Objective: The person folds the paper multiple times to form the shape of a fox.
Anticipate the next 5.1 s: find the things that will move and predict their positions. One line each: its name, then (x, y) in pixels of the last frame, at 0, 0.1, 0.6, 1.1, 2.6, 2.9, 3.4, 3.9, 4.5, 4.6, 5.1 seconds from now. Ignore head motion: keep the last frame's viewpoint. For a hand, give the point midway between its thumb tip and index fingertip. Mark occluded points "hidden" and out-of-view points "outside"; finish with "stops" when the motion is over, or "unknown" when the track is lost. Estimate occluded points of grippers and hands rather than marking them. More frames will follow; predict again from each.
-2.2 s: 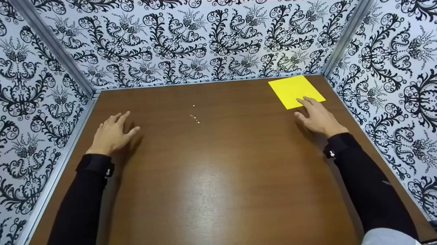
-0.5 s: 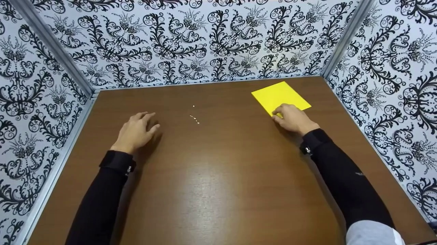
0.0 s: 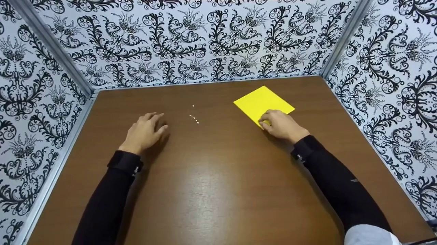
yellow square of paper: (264, 106) (261, 107) (254, 111) (242, 117) (229, 124) (228, 127) (226, 128) (223, 130) stops
left hand: (165, 121) (168, 121) (183, 123) (200, 126) (218, 136) (217, 138) (215, 141) stops
right hand: (261, 125) (259, 126) (252, 132) (244, 139) (234, 145) (235, 142) (236, 144) (238, 145) stops

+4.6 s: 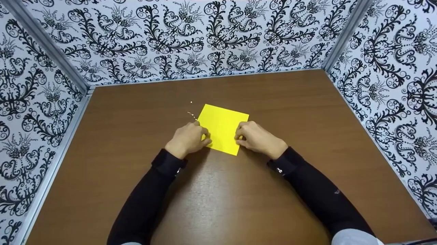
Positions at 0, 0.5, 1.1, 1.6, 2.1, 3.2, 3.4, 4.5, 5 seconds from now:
left hand: (211, 141) (211, 141) (210, 140) (207, 125) (208, 113) (210, 113) stops

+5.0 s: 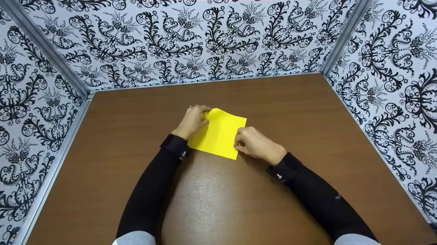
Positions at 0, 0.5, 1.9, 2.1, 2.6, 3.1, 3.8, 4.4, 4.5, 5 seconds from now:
yellow square of paper: (218, 133) (218, 133) (220, 135) (221, 136) (223, 138) (224, 138) stops
left hand: (211, 116) (209, 112) (217, 121) (219, 127) (219, 135) (222, 143) (224, 149) stops

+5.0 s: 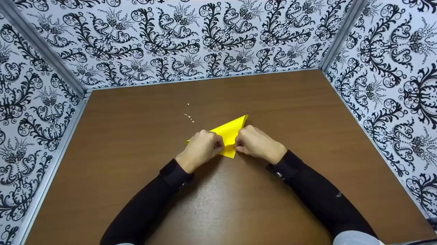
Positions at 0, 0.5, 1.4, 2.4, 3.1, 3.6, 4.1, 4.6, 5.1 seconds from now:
right hand: (238, 153) (239, 152) (236, 147) (235, 149) (235, 148) (235, 149) (235, 149) (236, 137) (228, 128)

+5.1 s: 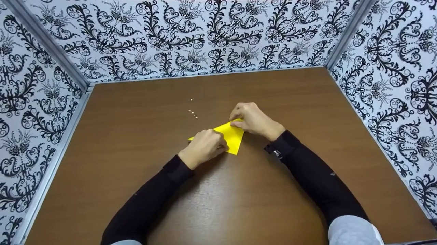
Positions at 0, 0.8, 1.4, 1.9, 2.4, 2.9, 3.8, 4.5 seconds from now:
right hand: (231, 124) (225, 125) (223, 125) (224, 125) (230, 122) (237, 119) (251, 114) (255, 110)

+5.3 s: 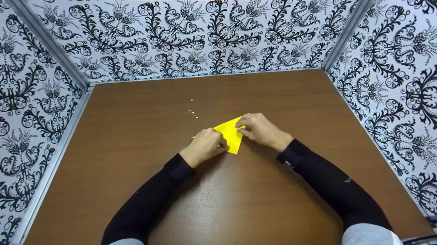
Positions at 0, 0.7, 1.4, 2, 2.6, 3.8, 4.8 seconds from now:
left hand: (229, 151) (229, 151) (229, 151) (229, 151) (224, 137) (215, 134) (207, 139)
right hand: (238, 131) (236, 141) stops

